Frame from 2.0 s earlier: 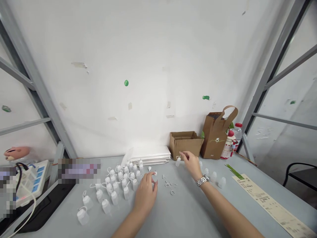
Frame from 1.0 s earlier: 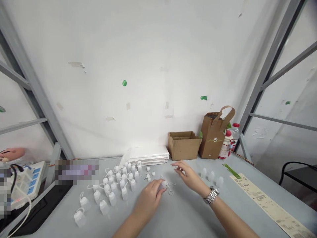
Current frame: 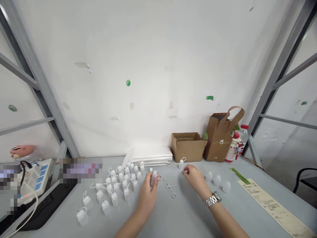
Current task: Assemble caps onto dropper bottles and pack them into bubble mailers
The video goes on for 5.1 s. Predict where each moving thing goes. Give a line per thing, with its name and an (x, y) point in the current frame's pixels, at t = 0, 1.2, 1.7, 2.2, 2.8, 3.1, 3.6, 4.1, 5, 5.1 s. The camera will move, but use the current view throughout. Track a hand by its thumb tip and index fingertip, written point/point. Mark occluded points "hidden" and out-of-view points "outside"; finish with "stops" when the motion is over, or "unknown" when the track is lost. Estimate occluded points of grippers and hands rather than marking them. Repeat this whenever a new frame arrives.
small translucent dropper bottle: (154, 177) (162, 184) (161, 180) (163, 184) (164, 186) (163, 185) stops
thin translucent ring tether: hidden (169, 176) (160, 169) (160, 170) (160, 174) (160, 178) (158, 174) (156, 172) (156, 170) (157, 169)
left hand: (158, 177)/(158, 175) (163, 185)/(166, 174) (161, 177)/(161, 171) (159, 178)/(165, 175) (162, 180)/(166, 176) (160, 181)/(165, 174) (161, 181)/(165, 175) (158, 179)/(164, 175) stops
right hand: (184, 172)/(181, 170) (167, 177)/(166, 183) (162, 186)/(157, 188) (161, 186)/(162, 190) (166, 187)/(165, 190) (167, 187)/(166, 193) (163, 188)/(162, 188) (164, 184)/(164, 195) (160, 188)/(158, 191) (160, 188)/(159, 189)

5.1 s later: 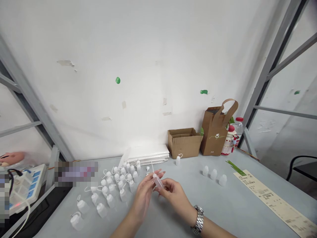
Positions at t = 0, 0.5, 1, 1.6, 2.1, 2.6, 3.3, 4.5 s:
thin translucent ring tether: (153, 168) (151, 172) (152, 174) (152, 174) (154, 177) (154, 177) (157, 170) (150, 171)
right hand: (156, 187)/(155, 188) (160, 188)/(160, 188) (163, 189)/(161, 191) (163, 188)/(161, 191) (162, 192)/(158, 191) (162, 192)/(159, 193) (157, 189)/(159, 193) (156, 187)/(158, 187)

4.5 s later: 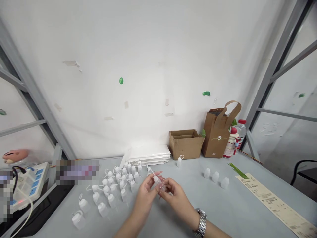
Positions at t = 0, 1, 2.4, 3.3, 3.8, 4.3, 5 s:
small translucent dropper bottle: (158, 183) (163, 185) (145, 173) (158, 183) (159, 183) (160, 185) (161, 186)
white needle-tip cap: hidden hidden (153, 173) (163, 178) (162, 179) hidden hidden
thin translucent ring tether: (152, 172) (156, 171) (142, 162) (167, 168) (167, 171) hidden hidden
left hand: (161, 181)/(160, 172) (159, 181)/(164, 173) (149, 172)/(145, 167) (163, 186)/(162, 179) (159, 186)/(162, 177) (160, 187)/(164, 180) (159, 188)/(163, 180)
right hand: (158, 188)/(159, 188) (161, 188)/(163, 191) (154, 174)/(152, 171) (163, 177)/(164, 178) (163, 177)/(165, 184) (164, 178)/(167, 186) (165, 178)/(167, 186)

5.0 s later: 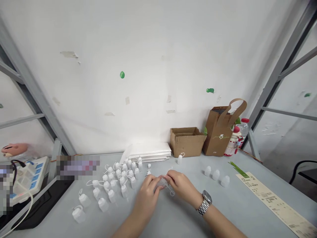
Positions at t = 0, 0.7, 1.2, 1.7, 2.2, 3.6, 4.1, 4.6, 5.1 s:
small translucent dropper bottle: (161, 182) (161, 179) (162, 180) (163, 180) (162, 181) (190, 162) stops
small translucent dropper bottle: (208, 171) (208, 171) (208, 171) (208, 171) (208, 171) hidden hidden hidden (195, 188)
white needle-tip cap: hidden (164, 175) (166, 177) (166, 177) (165, 178) (190, 159) stops
thin translucent ring tether: hidden (170, 167) (167, 170) (168, 170) (168, 171) (190, 155) stops
right hand: (166, 175)/(167, 183) (175, 160)/(175, 167) (170, 166)/(172, 173) (169, 167)/(172, 175) (168, 167)/(171, 175) (191, 156)/(191, 161) (197, 152)/(196, 157) (208, 165)/(208, 166) (193, 170)/(197, 174)

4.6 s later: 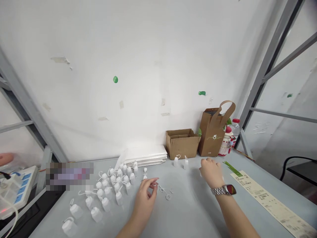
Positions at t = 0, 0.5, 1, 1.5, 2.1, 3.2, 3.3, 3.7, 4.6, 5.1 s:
small translucent dropper bottle: hidden (191, 190) (157, 182) (146, 180) (154, 182) (158, 187) (158, 187) (147, 177) (153, 186) (154, 191)
thin translucent ring tether: (168, 196) (168, 196) (168, 196) (168, 197) (162, 175) (162, 180) (162, 178) (151, 167) (150, 176) (151, 176)
left hand: (156, 185)/(159, 181) (157, 186)/(159, 180) (161, 182)/(165, 188) (152, 178)/(155, 179) (160, 182)/(159, 186) (163, 188)/(159, 175) (162, 187)/(160, 176) (151, 178)/(149, 172) (151, 178)/(154, 183) (155, 179)/(157, 181)
right hand: (203, 166)/(203, 166) (189, 171)/(193, 175) (163, 185)/(162, 181) (169, 200)/(167, 193) (163, 177)/(168, 179) (162, 180)/(166, 178) (161, 180)/(165, 180) (160, 179)/(157, 181) (154, 186)/(155, 196) (151, 197)/(151, 200)

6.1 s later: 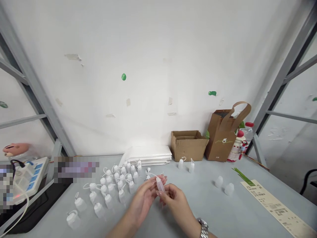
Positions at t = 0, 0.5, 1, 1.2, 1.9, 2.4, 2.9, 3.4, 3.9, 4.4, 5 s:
small translucent dropper bottle: (160, 186) (161, 189) (160, 188) (160, 189) (161, 190) (159, 188) (158, 188) (148, 178) (150, 181) (154, 187) (154, 184)
white needle-tip cap: (148, 177) (148, 177) (148, 177) (148, 177) (148, 177) (148, 177) (148, 177) (153, 180) (159, 183) (166, 186) (160, 193)
thin translucent ring tether: (153, 175) (152, 181) (153, 175) (153, 175) (158, 171) (148, 177) (150, 176) (148, 175) (147, 174) (150, 172) (153, 171)
left hand: (155, 181)/(161, 176) (157, 184)/(163, 180) (155, 183)/(162, 179) (155, 184)/(162, 178) (158, 186)/(162, 180) (161, 185)/(161, 180) (161, 182)/(164, 179) (147, 174)/(149, 171) (155, 182)/(151, 167) (159, 188)/(149, 167) (155, 181)/(149, 169)
right hand: (157, 190)/(159, 194) (159, 194)/(162, 200) (158, 191)/(163, 200) (159, 192)/(161, 201) (163, 190)/(157, 198) (158, 193)/(155, 191) (157, 195)/(156, 194) (153, 182)/(151, 178) (159, 181)/(159, 183) (164, 182)/(165, 184) (162, 189)/(161, 189)

